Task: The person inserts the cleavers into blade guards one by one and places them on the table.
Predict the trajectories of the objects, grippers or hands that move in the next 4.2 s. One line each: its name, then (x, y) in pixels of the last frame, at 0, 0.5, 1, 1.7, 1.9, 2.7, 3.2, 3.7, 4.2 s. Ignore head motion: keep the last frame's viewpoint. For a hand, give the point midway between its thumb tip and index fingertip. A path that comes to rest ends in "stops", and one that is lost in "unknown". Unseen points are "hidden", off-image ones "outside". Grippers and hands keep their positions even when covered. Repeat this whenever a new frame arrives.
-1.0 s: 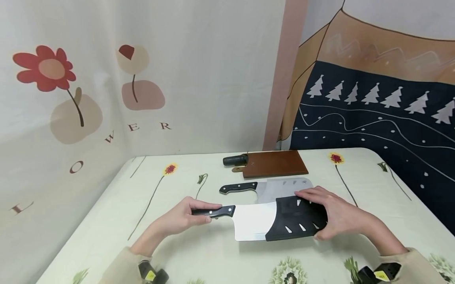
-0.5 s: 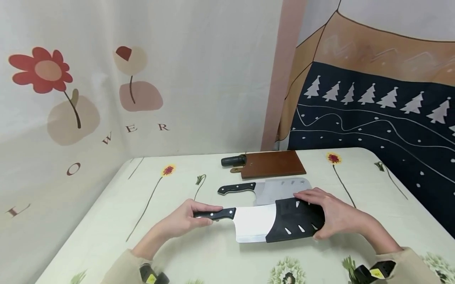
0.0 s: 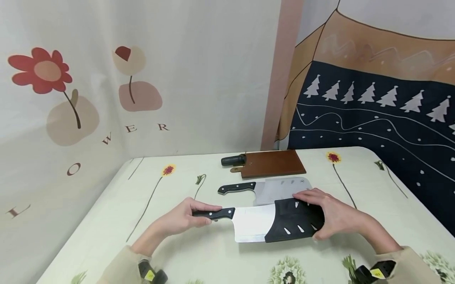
steel cleaver with black riveted handle: (245, 219) (245, 219) (256, 220) (262, 220) stops
black slotted blade guard: (295, 220) (295, 221) (290, 225) stops
left hand: (209, 217) (211, 217) (222, 217) (231, 221) (233, 221) (233, 223) (227, 223) (220, 223) (220, 223)
right hand: (296, 217) (295, 219) (291, 221) (289, 222) (290, 222) stops

